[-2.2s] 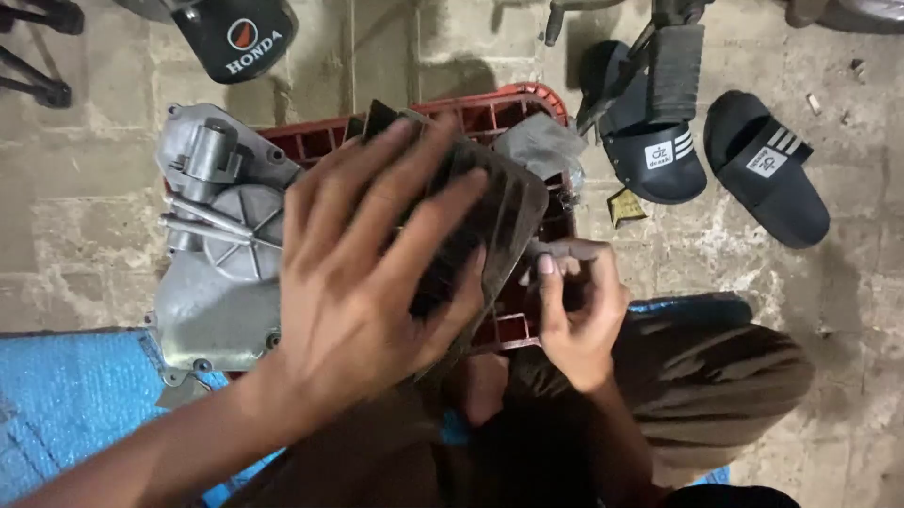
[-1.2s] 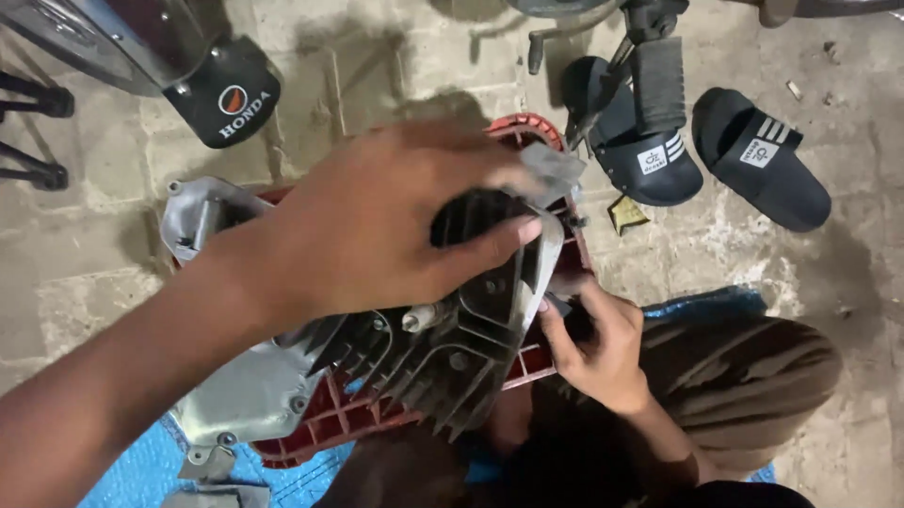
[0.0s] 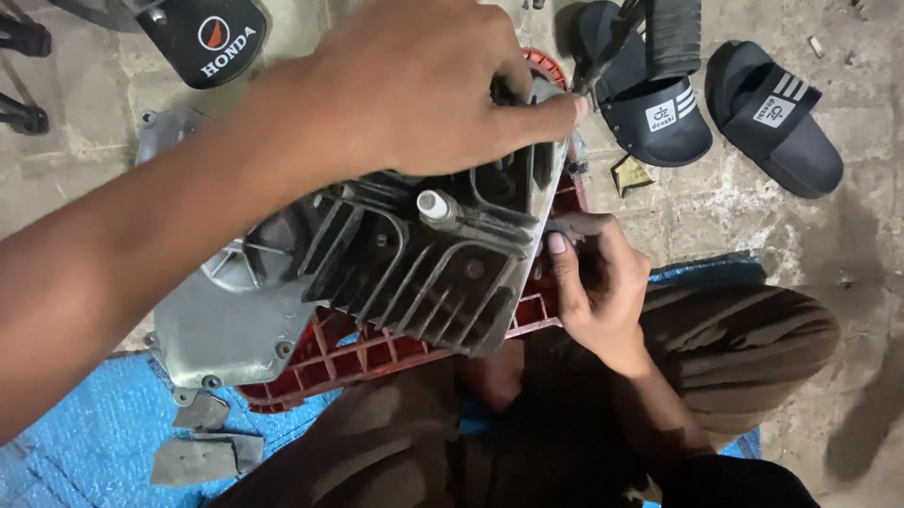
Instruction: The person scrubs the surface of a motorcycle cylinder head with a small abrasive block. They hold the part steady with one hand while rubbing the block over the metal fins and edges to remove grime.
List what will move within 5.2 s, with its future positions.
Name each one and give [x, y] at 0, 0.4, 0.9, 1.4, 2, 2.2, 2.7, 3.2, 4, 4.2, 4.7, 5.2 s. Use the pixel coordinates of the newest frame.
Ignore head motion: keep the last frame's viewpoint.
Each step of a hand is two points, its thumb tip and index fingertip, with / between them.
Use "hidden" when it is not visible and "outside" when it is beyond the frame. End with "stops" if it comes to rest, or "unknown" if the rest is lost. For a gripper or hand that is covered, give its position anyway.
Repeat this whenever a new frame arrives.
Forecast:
small gray abrasive block: [566, 231] [561, 235] [560, 232] [555, 235] [555, 232] [553, 233] [560, 237] [599, 242] [578, 231] [577, 237] [563, 250] [566, 246]
left hand: [564, 104]/[489, 111] [568, 111]/[516, 83] [564, 125]/[500, 102] [570, 123]/[510, 94] [569, 113]/[497, 94] [565, 104]/[508, 72] [568, 114]/[503, 79] [587, 125]/[482, 99] [592, 119]/[488, 102] [588, 117]/[495, 96] [580, 116]/[494, 88] [577, 118]/[489, 96]
right hand: [557, 240]/[559, 227] [556, 240]/[558, 233] [551, 243]/[550, 234] [546, 249]/[549, 236] [549, 245]/[556, 231] [546, 247]/[553, 233] [546, 246]/[552, 231] [579, 250]/[601, 226] [556, 241]/[585, 224] [560, 250]/[585, 236] [547, 271]/[563, 243] [545, 266]/[573, 243]

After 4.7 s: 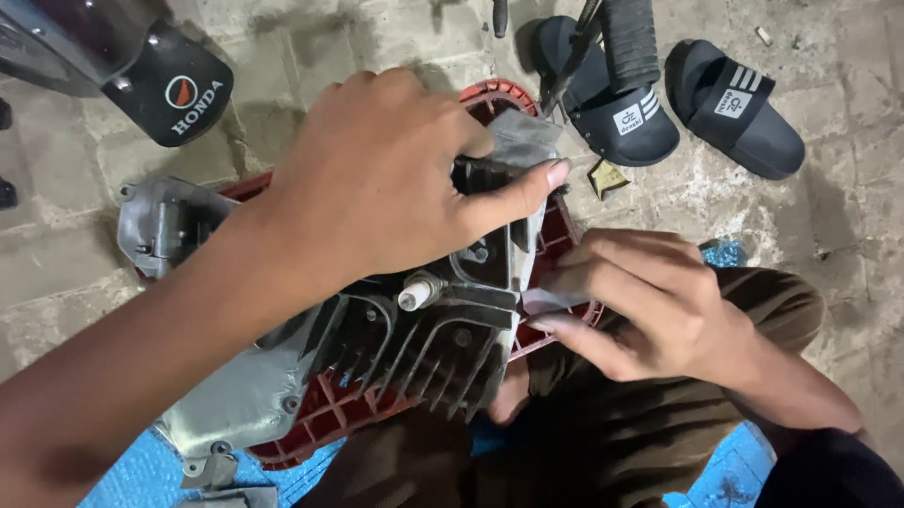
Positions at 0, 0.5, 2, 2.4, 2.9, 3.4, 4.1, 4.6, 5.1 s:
finned motorcycle cylinder head: [427, 289] [427, 294] [421, 295] [456, 356] [461, 351] [445, 357] [427, 341] [414, 341] [419, 339]
small gray abrasive block: [551, 301] [553, 295] [555, 299] [580, 331] [571, 320] [565, 301] [547, 291] [543, 294] [541, 286]
left hand: [553, 179]/[465, 149] [550, 180]/[461, 157] [554, 183]/[459, 159] [593, 232]/[516, 217] [598, 241]/[523, 204] [591, 254]/[524, 215] [561, 208]/[511, 165] [518, 190]/[481, 184] [545, 170]/[491, 160]
right hand: [538, 322]/[550, 294] [535, 316]/[560, 293] [543, 322]/[562, 288] [563, 336]/[567, 346] [569, 353]/[553, 320] [554, 312]/[548, 304] [524, 302]/[528, 298] [516, 303]/[529, 309] [518, 295]/[531, 300]

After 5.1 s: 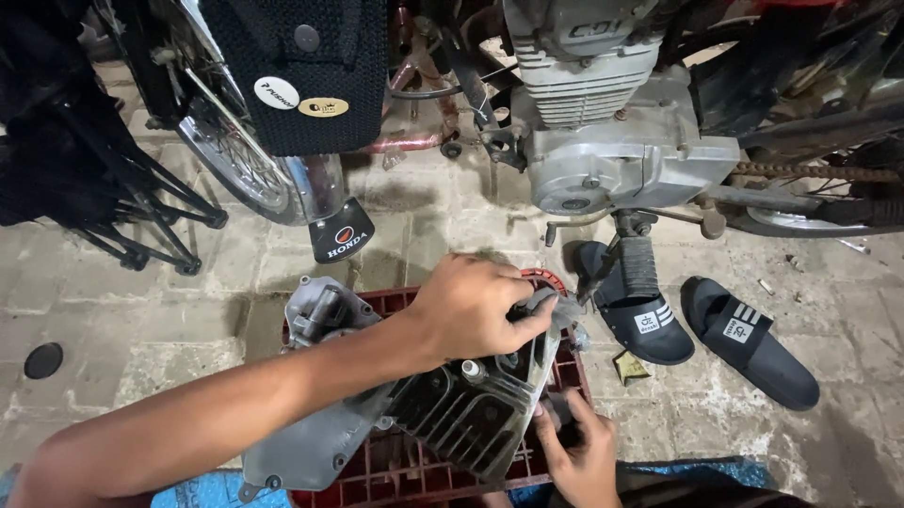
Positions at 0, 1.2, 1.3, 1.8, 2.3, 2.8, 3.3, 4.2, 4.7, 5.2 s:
small gray abrasive block: [555, 408] [553, 419] [555, 417] [559, 419] [555, 422] [559, 424] [552, 428] [549, 428] [560, 425] [574, 404]
left hand: [548, 296]/[523, 291] [548, 301]/[535, 299] [550, 304]/[537, 298] [548, 304]/[536, 298] [558, 313]/[540, 301] [560, 314]/[535, 298] [554, 319]/[536, 292] [559, 312]/[536, 299] [565, 308]/[555, 297] [557, 297]/[513, 317]
right hand: [537, 412]/[547, 419] [535, 423]/[541, 428] [536, 422]/[540, 423] [538, 424]/[548, 434] [539, 429]/[547, 437] [539, 432]/[549, 432] [537, 439]/[547, 419] [533, 437]/[541, 427] [541, 429]/[557, 440] [561, 411]/[554, 404]

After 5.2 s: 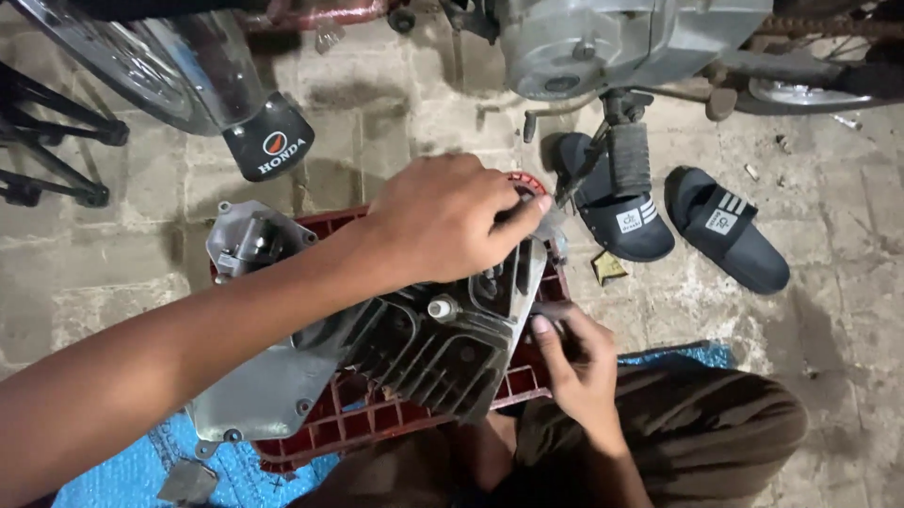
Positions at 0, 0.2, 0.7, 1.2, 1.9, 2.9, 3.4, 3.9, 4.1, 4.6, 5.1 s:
small gray abrasive block: [551, 315] [544, 320] [543, 321] [534, 325] [535, 323] [535, 329] [535, 328] [532, 325] [534, 328] [538, 324] [580, 277]
left hand: [538, 200]/[482, 228] [544, 213]/[479, 252] [551, 273]/[537, 232] [550, 271]/[529, 218] [552, 268]/[485, 249] [584, 221]/[579, 76] [593, 237]/[572, 132] [559, 263]/[515, 226] [577, 214]/[590, 96] [558, 272]/[508, 247] [539, 232]/[461, 264]
right hand: [536, 324]/[529, 317] [527, 329]/[527, 324] [534, 333]/[535, 322] [525, 338]/[522, 331] [523, 337]/[524, 328] [521, 337]/[522, 332] [521, 339]/[523, 336] [519, 334]/[520, 332] [518, 339]/[520, 337] [532, 330]/[528, 326] [570, 279]/[586, 261]

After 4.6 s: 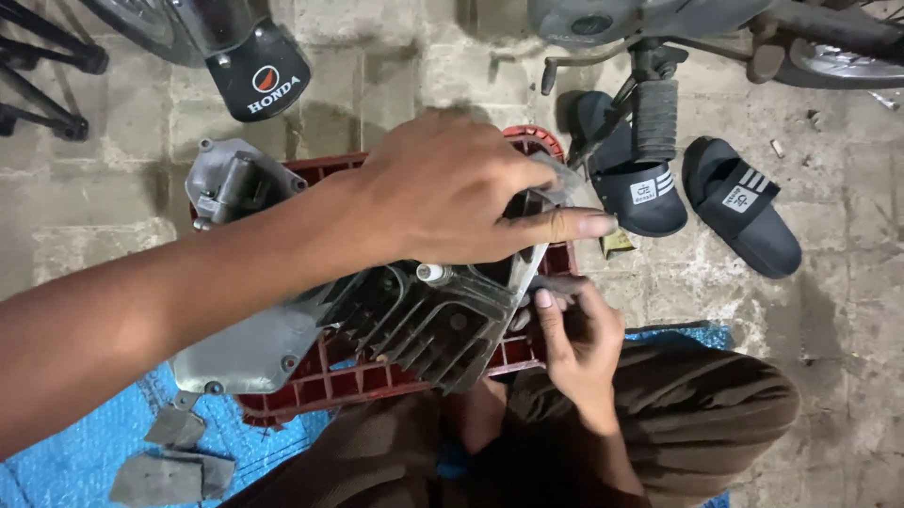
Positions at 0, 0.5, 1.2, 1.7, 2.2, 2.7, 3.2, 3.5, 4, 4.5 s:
small gray abrasive block: [549, 288] [606, 241] [593, 232] [589, 229] [586, 230] [584, 236] [587, 231] [586, 230] [586, 228] [584, 238]
left hand: [588, 235]/[527, 203] [566, 188]/[475, 219] [574, 192]/[491, 212] [576, 189]/[503, 203] [572, 188]/[494, 207] [569, 188]/[489, 211] stops
right hand: [542, 294]/[538, 289] [593, 242]/[615, 224] [582, 240]/[588, 234] [583, 234]/[584, 232] [582, 242]/[586, 234] [582, 248]/[588, 239] [583, 247]/[593, 240] [586, 244]/[589, 240] [582, 242]/[589, 238] [585, 247]/[586, 246]

